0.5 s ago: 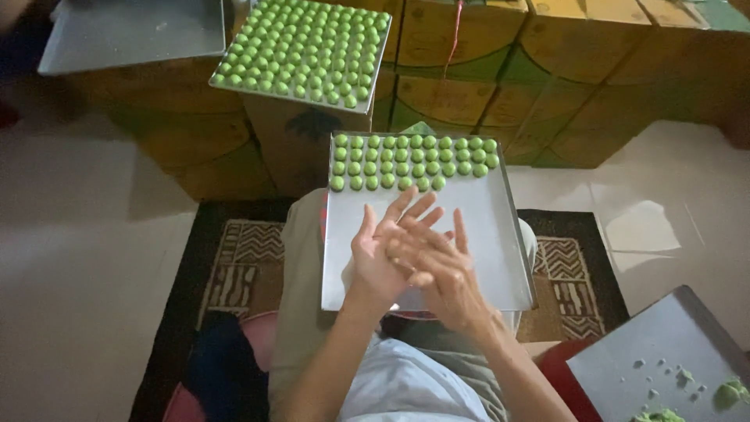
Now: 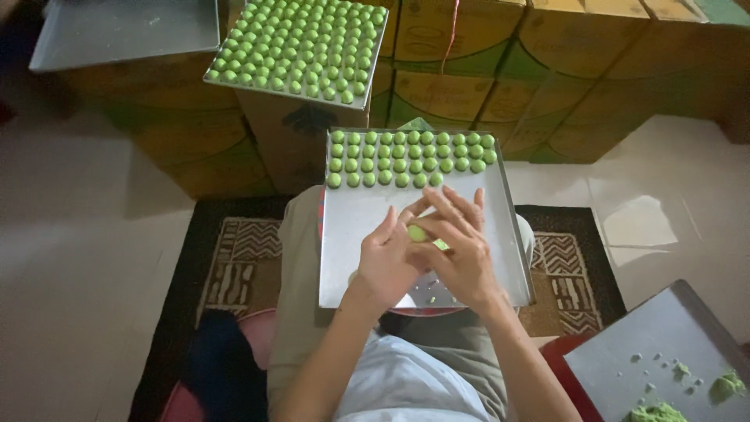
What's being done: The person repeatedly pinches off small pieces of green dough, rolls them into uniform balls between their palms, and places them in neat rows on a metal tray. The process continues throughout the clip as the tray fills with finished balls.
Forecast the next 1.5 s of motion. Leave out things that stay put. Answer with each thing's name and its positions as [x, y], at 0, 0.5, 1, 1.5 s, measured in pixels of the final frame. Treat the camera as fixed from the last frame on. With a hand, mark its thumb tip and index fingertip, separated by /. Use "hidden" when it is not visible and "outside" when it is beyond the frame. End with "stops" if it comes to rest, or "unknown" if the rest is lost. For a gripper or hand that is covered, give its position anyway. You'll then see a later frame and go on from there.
small green dough ball: [417, 233] [427, 229] [402, 251] [381, 265]
left hand: [392, 205]/[435, 195] [422, 210]/[441, 233] [377, 206]/[422, 191] [350, 205]/[395, 186]
right hand: [408, 246]/[411, 219] [409, 245]/[422, 220] [387, 267]/[392, 235] [393, 292]/[369, 277]

